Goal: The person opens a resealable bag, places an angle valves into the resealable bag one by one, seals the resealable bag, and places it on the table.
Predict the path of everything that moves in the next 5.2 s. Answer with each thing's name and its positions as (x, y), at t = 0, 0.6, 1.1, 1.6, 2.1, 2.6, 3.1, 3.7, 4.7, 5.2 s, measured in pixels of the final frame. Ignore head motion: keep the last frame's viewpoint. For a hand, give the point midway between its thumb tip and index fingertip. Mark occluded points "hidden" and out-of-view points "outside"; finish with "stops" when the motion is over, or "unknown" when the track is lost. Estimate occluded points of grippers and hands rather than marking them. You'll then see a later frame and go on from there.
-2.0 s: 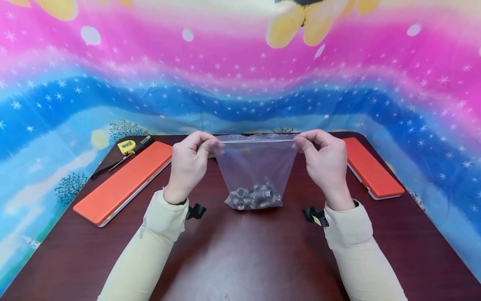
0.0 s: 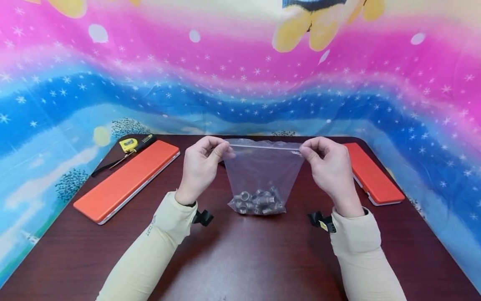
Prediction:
right hand: (296, 149) (231, 147) (230, 150) (236, 152) (235, 155) (235, 152) (238, 151) (242, 150) (261, 152) (273, 153)

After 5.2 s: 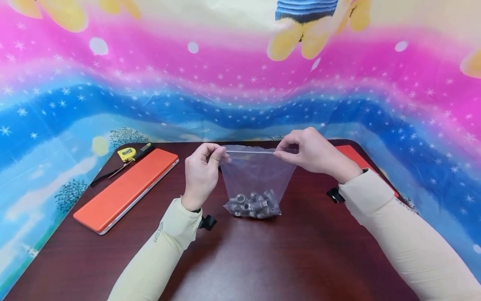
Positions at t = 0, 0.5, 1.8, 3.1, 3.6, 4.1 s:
clear resealable bag of metal valves: (255, 181) (256, 182) (266, 205) (251, 209) stops
left hand: (222, 150) (221, 150) (225, 167) (226, 189) (225, 197) (227, 203)
right hand: (271, 156) (285, 156) (311, 173) (271, 191) (270, 197) (272, 203)

